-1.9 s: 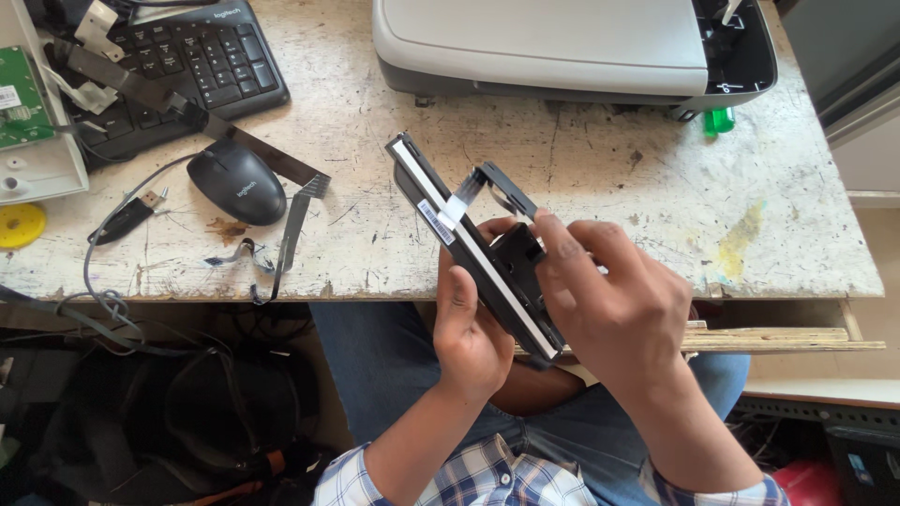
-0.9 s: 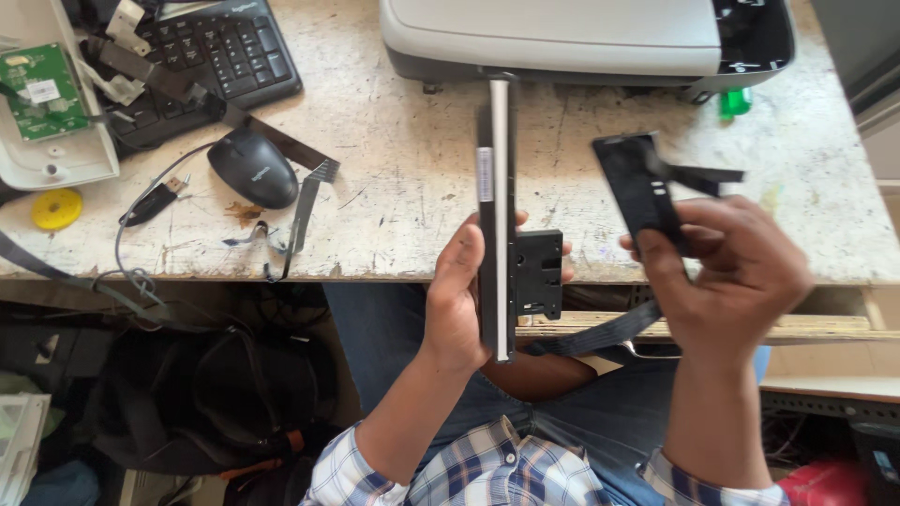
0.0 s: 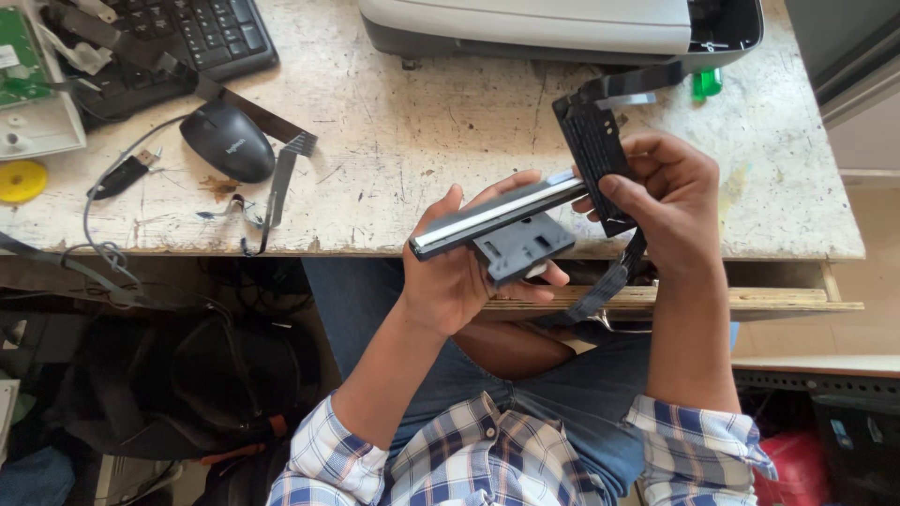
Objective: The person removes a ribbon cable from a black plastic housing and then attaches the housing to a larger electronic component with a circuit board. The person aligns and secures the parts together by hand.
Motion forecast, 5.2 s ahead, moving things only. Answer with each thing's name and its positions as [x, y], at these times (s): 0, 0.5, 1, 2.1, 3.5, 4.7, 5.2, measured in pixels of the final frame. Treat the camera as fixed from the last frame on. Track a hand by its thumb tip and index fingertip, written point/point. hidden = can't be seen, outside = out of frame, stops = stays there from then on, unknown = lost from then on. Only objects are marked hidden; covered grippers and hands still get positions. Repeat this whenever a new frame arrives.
long black scanner sensor bar with white strip and bracket: [503, 215] [488, 187] [506, 185] [503, 180] [539, 202] [523, 204] [554, 211]
flat black plastic housing with ribbon cable: [598, 160] [586, 165] [590, 194] [673, 165] [633, 153] [560, 178] [527, 182]
left hand: [445, 184]/[537, 177] [381, 183]/[518, 157] [482, 241]/[489, 172] [398, 134]/[500, 101] [458, 128]/[550, 122] [475, 136]/[550, 139] [482, 140]/[552, 169]
right hand: [602, 179]/[608, 155] [595, 186]/[600, 161] [599, 209]/[617, 195] [668, 189]/[692, 159] [646, 190]/[650, 172] [570, 220]/[590, 169] [532, 219]/[555, 177]

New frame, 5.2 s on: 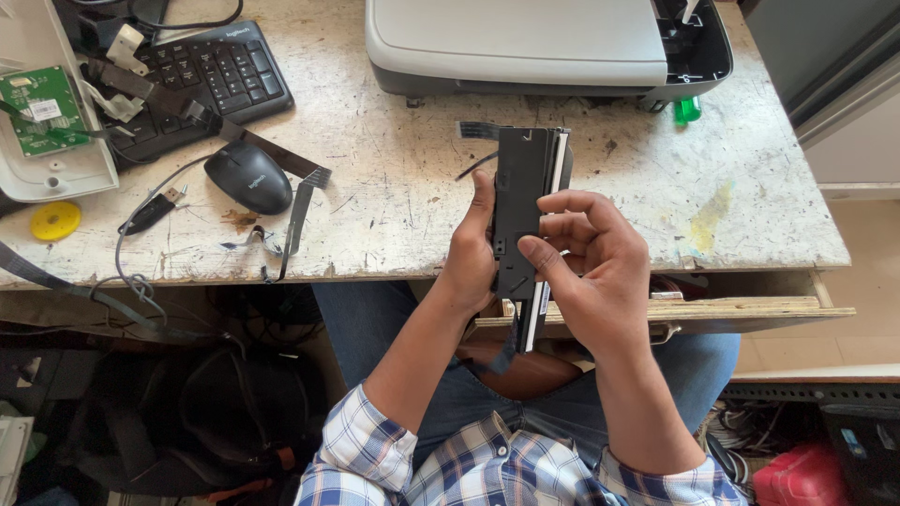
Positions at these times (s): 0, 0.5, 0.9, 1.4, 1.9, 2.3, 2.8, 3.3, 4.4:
long black scanner sensor bar with white strip and bracket: [546, 236] [545, 235] [545, 233] [548, 234] [549, 233] [550, 232] [555, 246] [561, 257] [691, 173]
flat black plastic housing with ribbon cable: [519, 211] [525, 213] [527, 212] [531, 210] [527, 207] [529, 206] [529, 216] [538, 220] [766, 106]
left hand: [477, 176]/[542, 198] [473, 175]/[545, 189] [473, 174]/[537, 199] [479, 171]/[531, 219] [481, 170]/[541, 205] [478, 175]/[542, 198] [483, 180]/[557, 198] [503, 168]/[558, 187] [503, 150]/[500, 150]
right hand: [525, 243]/[543, 205] [527, 244]/[543, 187] [527, 243]/[535, 183] [528, 239]/[530, 190] [519, 247]/[522, 204] [517, 242]/[527, 204] [531, 232]/[605, 162] [544, 237]/[545, 192] [783, 126]/[782, 107]

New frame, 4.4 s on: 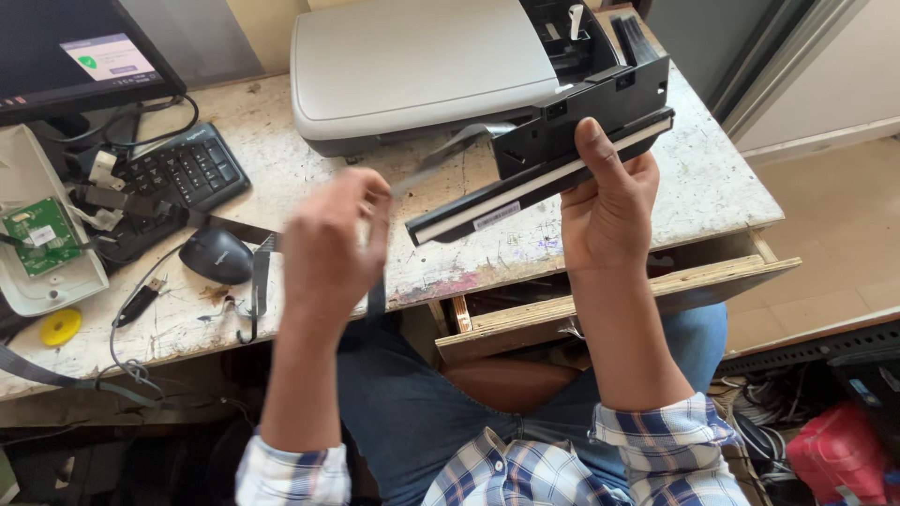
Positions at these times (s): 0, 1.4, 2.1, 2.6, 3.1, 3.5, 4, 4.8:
long black scanner sensor bar with white strip and bracket: [541, 183] [611, 219] [549, 229] [498, 244] [453, 237] [410, 224] [407, 229] [397, 239]
flat black plastic housing with ribbon cable: [579, 118] [678, 183] [599, 198] [541, 212] [494, 212] [452, 219] [450, 233] [428, 231]
left hand: [393, 195]/[391, 196] [509, 72]/[532, 50] [431, 236]/[461, 254] [485, 256]/[495, 259] [429, 237]/[447, 238] [392, 215]/[403, 219] [389, 217]/[381, 207] [391, 230]/[358, 203]
right hand: [590, 132]/[598, 115] [680, 196]/[673, 176] [595, 209]/[613, 195] [536, 223]/[560, 202] [518, 253]/[523, 222] [555, 262]/[598, 206] [561, 256]/[587, 213] [478, 279]/[449, 257]

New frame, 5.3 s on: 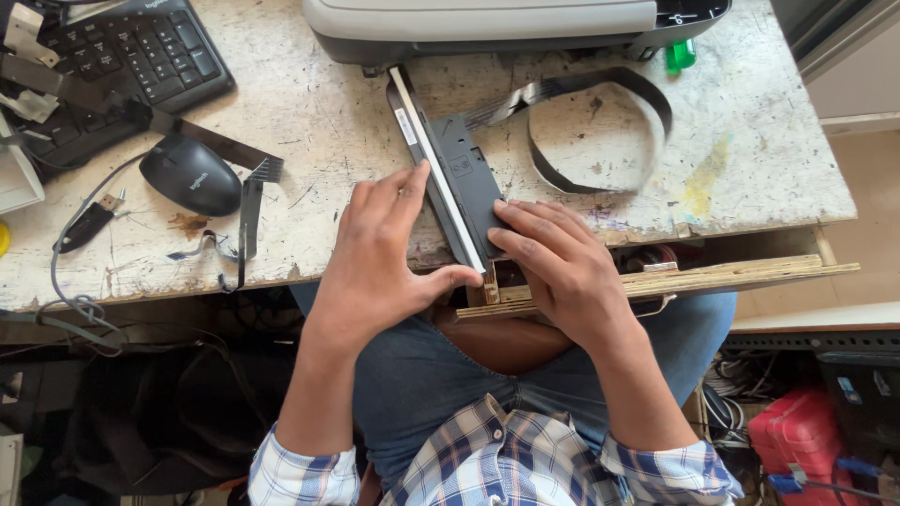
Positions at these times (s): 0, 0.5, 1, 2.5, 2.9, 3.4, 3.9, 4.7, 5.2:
long black scanner sensor bar with white strip and bracket: [435, 173] [432, 175] [438, 172] [444, 180] [447, 181] [450, 188] [452, 171] [473, 140] [465, 150]
flat black plastic housing with ribbon cable: [471, 180] [467, 181] [474, 182] [485, 189] [485, 192] [488, 192] [495, 190] [515, 184] [505, 188]
left hand: [481, 291]/[418, 164] [468, 296]/[470, 195] [472, 291]/[475, 202] [469, 282]/[480, 205] [459, 264]/[480, 198] [455, 262]/[485, 208] [478, 222]/[429, 153] [509, 203]/[489, 138] [500, 204]/[482, 142]
right hand: [515, 252]/[496, 227] [517, 254]/[497, 236] [503, 245]/[501, 216] [494, 194]/[482, 160] [495, 200]/[492, 166] [496, 194]/[491, 168] [497, 198]/[506, 142] [516, 198]/[523, 156] [520, 199]/[531, 166]

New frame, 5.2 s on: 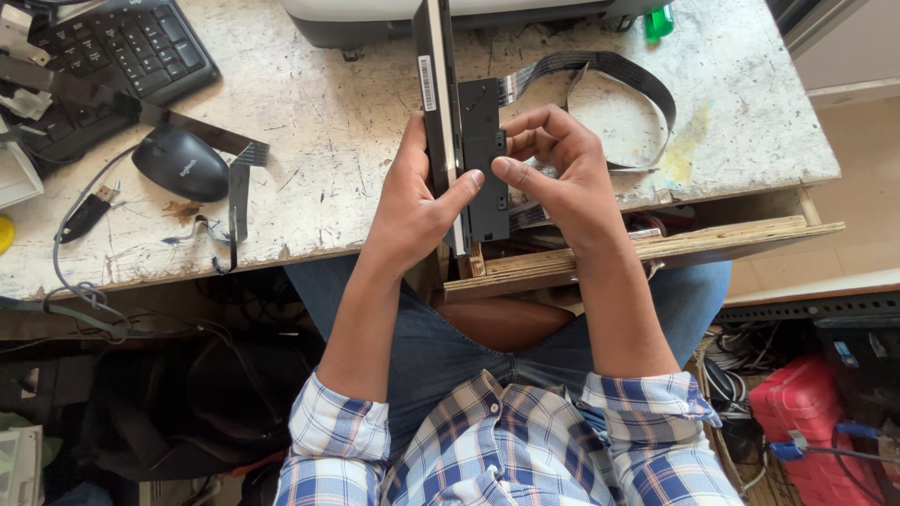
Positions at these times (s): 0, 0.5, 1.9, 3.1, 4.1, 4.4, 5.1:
long black scanner sensor bar with white strip and bracket: [443, 124] [446, 127] [387, 117] [396, 118] stops
flat black plastic housing with ribbon cable: [484, 159] [487, 164] [443, 132] [446, 138] stops
left hand: [479, 175]/[459, 116] [482, 180]/[458, 114] [437, 148]/[405, 95] [442, 155]/[409, 103] [453, 161]/[418, 103] [455, 164]/[427, 109] [446, 155]/[421, 100]
right hand: [497, 169]/[508, 137] [497, 171]/[520, 143] [512, 188]/[513, 174] [492, 200]/[489, 155] [489, 199]/[483, 162] [491, 196]/[484, 160] [493, 200]/[499, 170]

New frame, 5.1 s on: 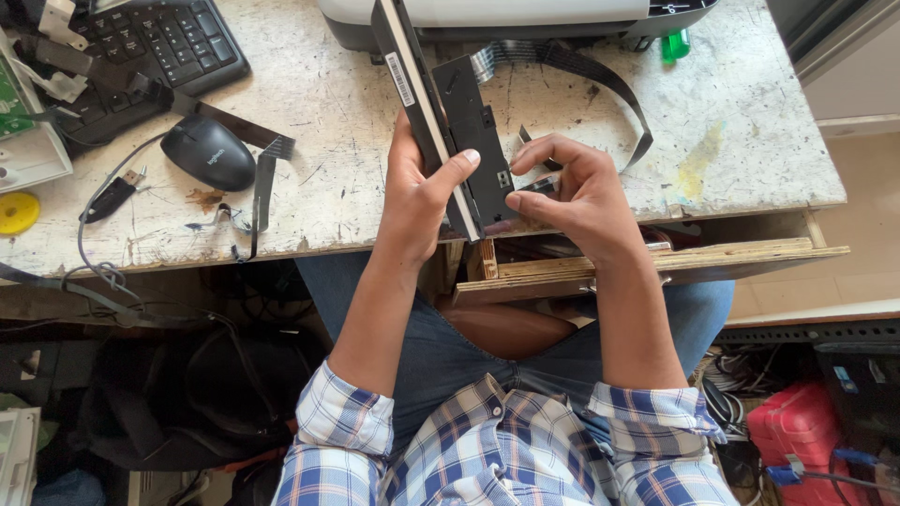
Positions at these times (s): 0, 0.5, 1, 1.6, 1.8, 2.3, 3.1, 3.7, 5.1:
long black scanner sensor bar with white strip and bracket: [427, 118] [429, 117] [429, 116] [426, 119] [427, 120] [434, 120] [421, 112] [410, 110] [395, 111]
left hand: [472, 157]/[449, 103] [458, 128]/[455, 109] [471, 137]/[457, 113] [471, 138]/[457, 109] [471, 139]/[457, 110] [487, 167]/[454, 104] [491, 173]/[454, 110] [477, 159]/[432, 98] [462, 154]/[411, 94]
right hand: [514, 204]/[521, 175] [509, 206]/[515, 178] [508, 209]/[512, 163] [504, 204]/[506, 162] [506, 202]/[509, 151] [518, 194]/[512, 161] [504, 214]/[512, 157] [508, 202]/[519, 150] [528, 192]/[551, 159]

